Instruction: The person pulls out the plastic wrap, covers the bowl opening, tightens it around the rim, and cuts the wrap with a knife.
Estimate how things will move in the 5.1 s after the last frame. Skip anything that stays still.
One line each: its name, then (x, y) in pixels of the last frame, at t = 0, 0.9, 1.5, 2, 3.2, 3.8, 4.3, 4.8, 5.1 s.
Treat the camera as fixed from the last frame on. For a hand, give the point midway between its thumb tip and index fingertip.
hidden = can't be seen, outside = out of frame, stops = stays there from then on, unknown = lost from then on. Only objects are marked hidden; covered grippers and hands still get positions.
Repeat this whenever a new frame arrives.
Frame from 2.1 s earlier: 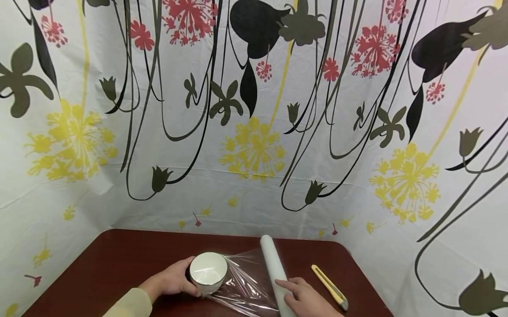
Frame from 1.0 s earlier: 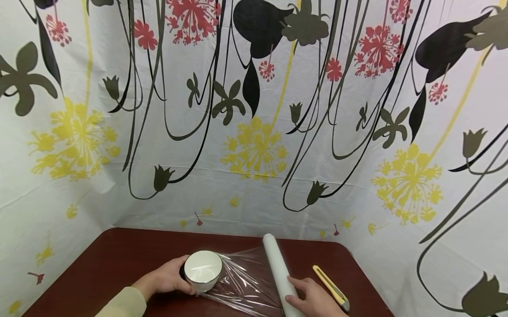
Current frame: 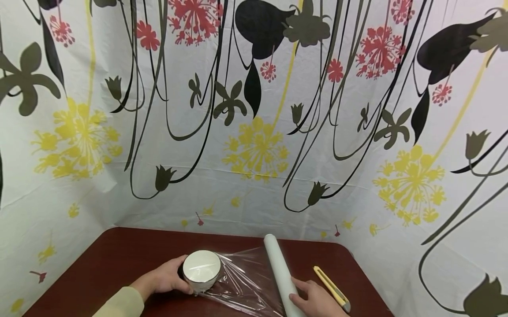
yellow utility knife: (332, 288) (332, 288) (332, 288) (333, 283) (320, 251) (303, 238) (289, 241) (280, 245) (278, 245)
clear plastic wrap sheet: (245, 282) (246, 282) (246, 283) (246, 283) (246, 283) (252, 287) stops
left hand: (198, 274) (192, 276) (189, 250) (193, 241) (245, 242) (256, 245) (259, 249) (258, 256) (257, 254)
right hand: (293, 289) (293, 290) (317, 276) (341, 294) (315, 259) (298, 250) (285, 256) (277, 253) (274, 255)

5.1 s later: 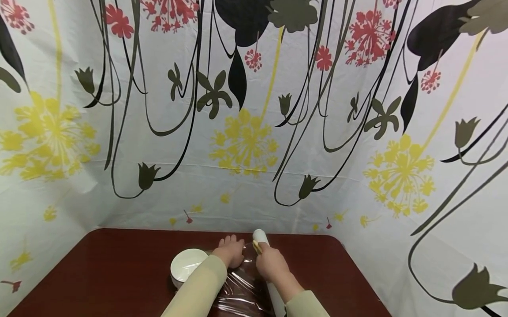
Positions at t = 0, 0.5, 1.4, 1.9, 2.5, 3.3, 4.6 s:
left hand: (248, 250) (244, 245) (248, 242) (249, 240) stops
right hand: (265, 251) (264, 250) (259, 251) (263, 248) (266, 244) (270, 240) (262, 249)

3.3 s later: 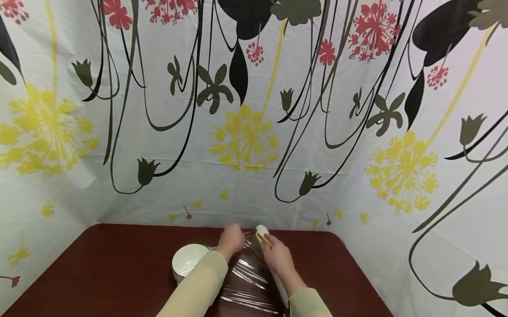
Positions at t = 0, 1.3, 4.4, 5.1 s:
yellow utility knife: (264, 240) (258, 246) hidden (277, 246)
left hand: (245, 235) (245, 235) (239, 226) (242, 228)
right hand: (271, 237) (262, 246) unknown

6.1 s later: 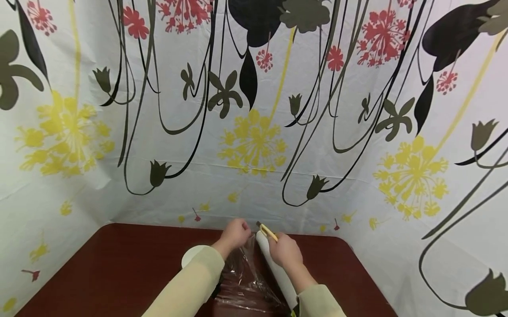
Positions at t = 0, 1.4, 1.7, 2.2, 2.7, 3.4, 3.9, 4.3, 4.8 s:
yellow utility knife: (271, 235) (303, 236) (301, 230) (300, 231) (305, 233) (319, 241) (328, 278) stops
clear plastic wrap sheet: (244, 282) (240, 282) (241, 282) (241, 282) (240, 282) (238, 282) (239, 282) (238, 281) (234, 278)
left hand: (253, 232) (253, 232) (254, 232) (253, 232) (252, 233) (251, 232) (253, 230) (249, 223) (231, 216)
right hand: (277, 240) (304, 244) (304, 241) (300, 238) (307, 242) (322, 251) (333, 284) (335, 286) (336, 281)

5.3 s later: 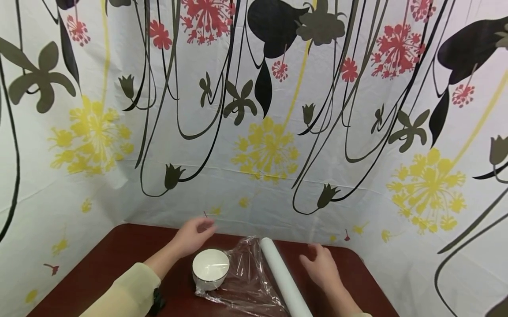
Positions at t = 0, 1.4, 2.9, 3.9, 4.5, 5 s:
white bowl with dark rim: (210, 269) (212, 275) (214, 282) (225, 287) (240, 296) (242, 297)
clear plastic wrap sheet: (245, 282) (242, 279) (246, 280) (251, 285) (255, 288) (254, 281)
left hand: (220, 227) (213, 272) (217, 277) (225, 281) (240, 294) (242, 294)
right hand: (310, 252) (264, 281) (269, 283) (273, 280) (266, 277) (262, 277)

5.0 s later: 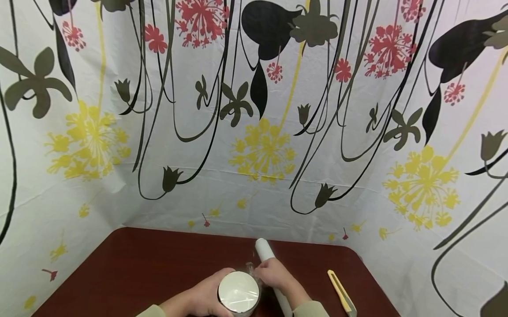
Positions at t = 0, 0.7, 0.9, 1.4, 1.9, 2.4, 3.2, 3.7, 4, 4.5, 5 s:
roll of plastic wrap: (268, 254) (268, 254) (283, 272) (289, 276) (300, 276) stops
clear plastic wrap sheet: (253, 281) (249, 282) (245, 289) (241, 293) (240, 293) (239, 293) (242, 293) (241, 293) (241, 292) (241, 287) (242, 285)
right hand: (261, 277) (257, 276) (252, 276) (254, 270) (253, 270) (253, 270) (256, 271) (257, 271) (255, 274) (252, 304) (252, 300)

